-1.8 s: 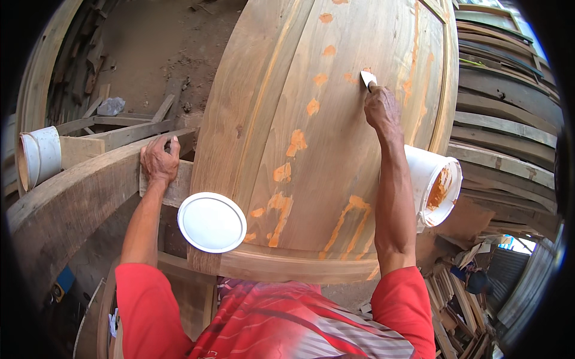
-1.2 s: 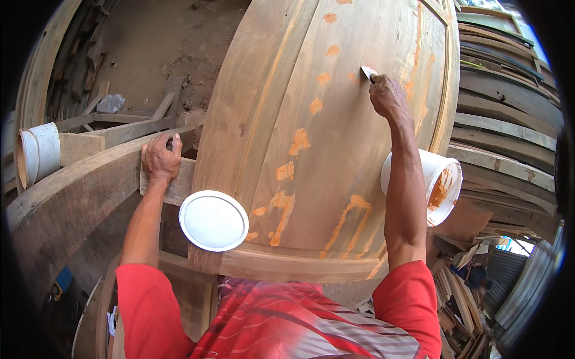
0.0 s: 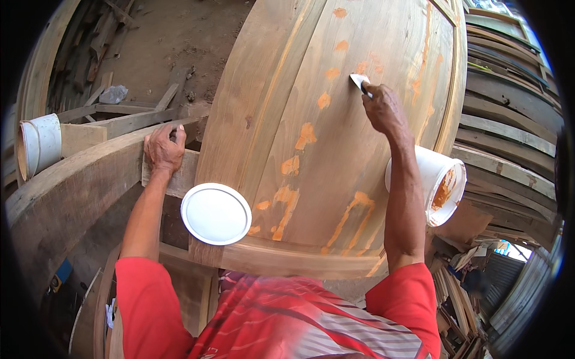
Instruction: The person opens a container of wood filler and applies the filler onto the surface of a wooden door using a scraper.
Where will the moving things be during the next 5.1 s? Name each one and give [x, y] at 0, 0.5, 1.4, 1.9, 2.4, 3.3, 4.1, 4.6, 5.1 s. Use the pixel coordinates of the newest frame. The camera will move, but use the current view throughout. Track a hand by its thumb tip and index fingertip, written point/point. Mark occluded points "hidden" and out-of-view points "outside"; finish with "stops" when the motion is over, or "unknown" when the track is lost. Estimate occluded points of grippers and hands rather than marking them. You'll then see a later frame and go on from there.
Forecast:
metal scraper with dark handle: [362, 84] [366, 111] [363, 131] [369, 97] [360, 96] [372, 85] [350, 101] [338, 182] [396, 230]
right hand: [365, 91]/[365, 79] [374, 122]/[370, 113] [361, 147]/[364, 130] [367, 111]/[370, 100] [363, 105]/[366, 93] [373, 88]/[377, 79] [352, 111]/[354, 99] [335, 192]/[337, 174] [388, 232]/[402, 217]

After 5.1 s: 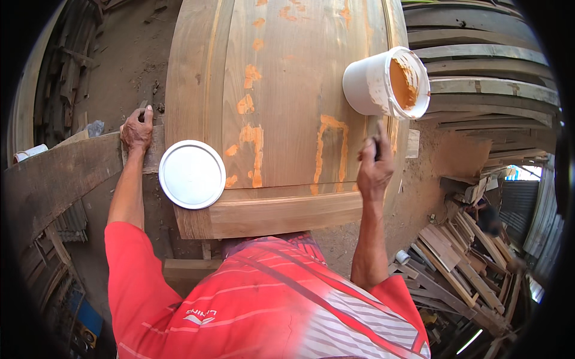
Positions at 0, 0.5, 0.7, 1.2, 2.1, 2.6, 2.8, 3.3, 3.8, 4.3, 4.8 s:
metal scraper with dark handle: [377, 139] [384, 156] [418, 154] [431, 141] [416, 143] [408, 161] [430, 125] [402, 92] [407, 89] [424, 107] [407, 90]
round white plastic lid: [192, 174] [192, 174] [198, 171] [197, 191] [200, 201] [203, 197] [201, 202] stops
left hand: [153, 105]/[149, 110] [158, 159]/[150, 151] [176, 178]/[168, 167] [177, 204]/[167, 192] [181, 212]/[170, 201] [185, 207]/[170, 195] [184, 211]/[170, 198] [185, 218]/[170, 205] [182, 219]/[171, 209] [155, 160]/[142, 155] [155, 119]/[146, 111]
right hand: [370, 143]/[379, 124] [379, 174]/[385, 158] [413, 166]/[422, 146] [431, 148]/[437, 128] [421, 160]/[417, 146] [416, 174]/[412, 166] [439, 141]/[438, 135] [404, 97]/[407, 98] [418, 96]/[419, 102] [429, 116]/[427, 125] [404, 103]/[409, 105]

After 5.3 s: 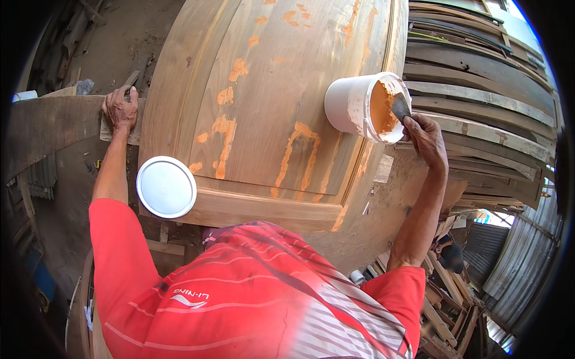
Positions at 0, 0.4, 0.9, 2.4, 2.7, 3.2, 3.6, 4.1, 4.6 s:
metal scraper with dark handle: [402, 110] [385, 120] [273, 52] [244, 116] [247, 113] [261, 64] [248, 122] [275, 51] [252, 85]
left hand: [133, 88]/[128, 86] [136, 86]/[131, 85] [136, 87]/[131, 85] [143, 81]/[137, 86] [142, 85]/[136, 86] stops
right hand: [405, 119]/[404, 130] [387, 130]/[378, 131] [286, 66]/[279, 54] [246, 130]/[253, 134] [249, 125]/[257, 117] [270, 65]/[281, 71] [255, 127]/[263, 138] [279, 55]/[283, 57] [258, 91]/[263, 89]

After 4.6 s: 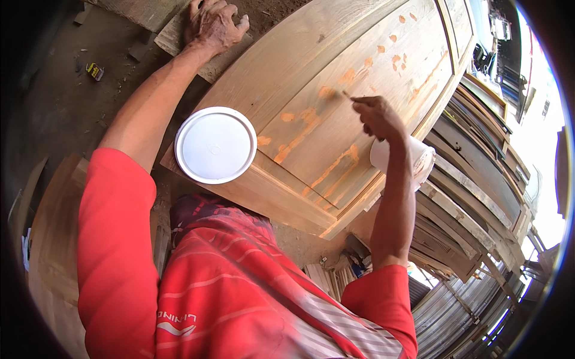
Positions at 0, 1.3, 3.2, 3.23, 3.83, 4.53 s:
metal scraper with dark handle: [350, 97] [417, 30] [377, 68] [375, 70] [422, 35] [427, 30]
left hand: [247, 17]/[234, 13] [227, 20]/[222, 15] [247, 18]/[235, 16] [247, 19]/[235, 16] [237, 20]/[225, 15] [235, 21]/[225, 17]
right hand: [357, 108]/[353, 105] [421, 40]/[419, 30] [376, 78]/[377, 83] [374, 80]/[374, 85] [428, 46]/[424, 46] [436, 32]/[435, 38]

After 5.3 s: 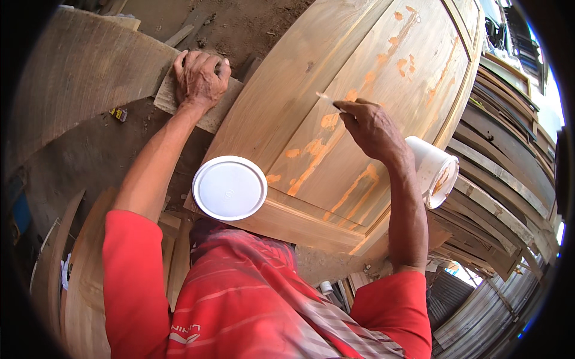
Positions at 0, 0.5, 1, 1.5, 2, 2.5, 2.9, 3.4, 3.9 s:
metal scraper with dark handle: [330, 101] [317, 74] [325, 69] [317, 77] [313, 90] [306, 97] [324, 75] [291, 123] [300, 110]
round white plastic lid: [229, 188] [229, 188] [229, 188] [229, 188] [229, 188] [229, 188] [229, 188] [216, 192] [199, 200]
left hand: [225, 62]/[217, 64] [224, 63]/[214, 65] [221, 64]/[212, 62] [219, 63]/[211, 63] [221, 64]/[212, 64] [229, 62]/[218, 61] [217, 121]/[204, 103] [183, 184]/[181, 174] [167, 204]/[165, 196]
right hand: [347, 115]/[343, 110] [333, 89]/[325, 79] [340, 87]/[331, 75] [334, 96]/[325, 82] [327, 105]/[319, 89] [318, 116]/[311, 97] [329, 92]/[327, 75] [307, 142]/[299, 123] [314, 130]/[307, 110]

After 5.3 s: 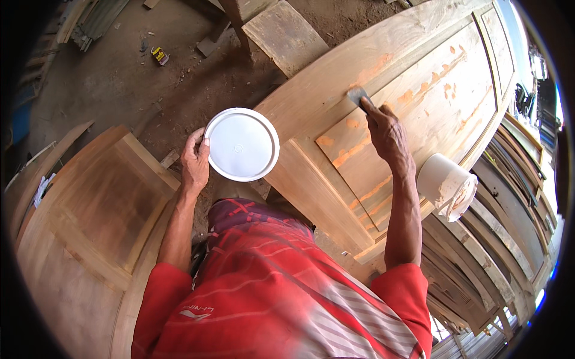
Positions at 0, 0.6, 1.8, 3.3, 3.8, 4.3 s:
metal scraper with dark handle: [359, 98] [345, 95] [353, 98] [368, 78] [388, 79] [388, 63]
round white plastic lid: [241, 144] [251, 144] [256, 141] stops
left hand: [207, 139]/[206, 129] [220, 132]/[220, 124] [228, 128]/[227, 119] [234, 126]/[236, 119] [235, 128]/[236, 121] [230, 130]/[227, 120]
right hand: [370, 113]/[363, 96] [355, 120]/[348, 102] [355, 115]/[351, 97] [373, 87]/[369, 84] [387, 96]/[386, 83] [391, 84]/[391, 65]

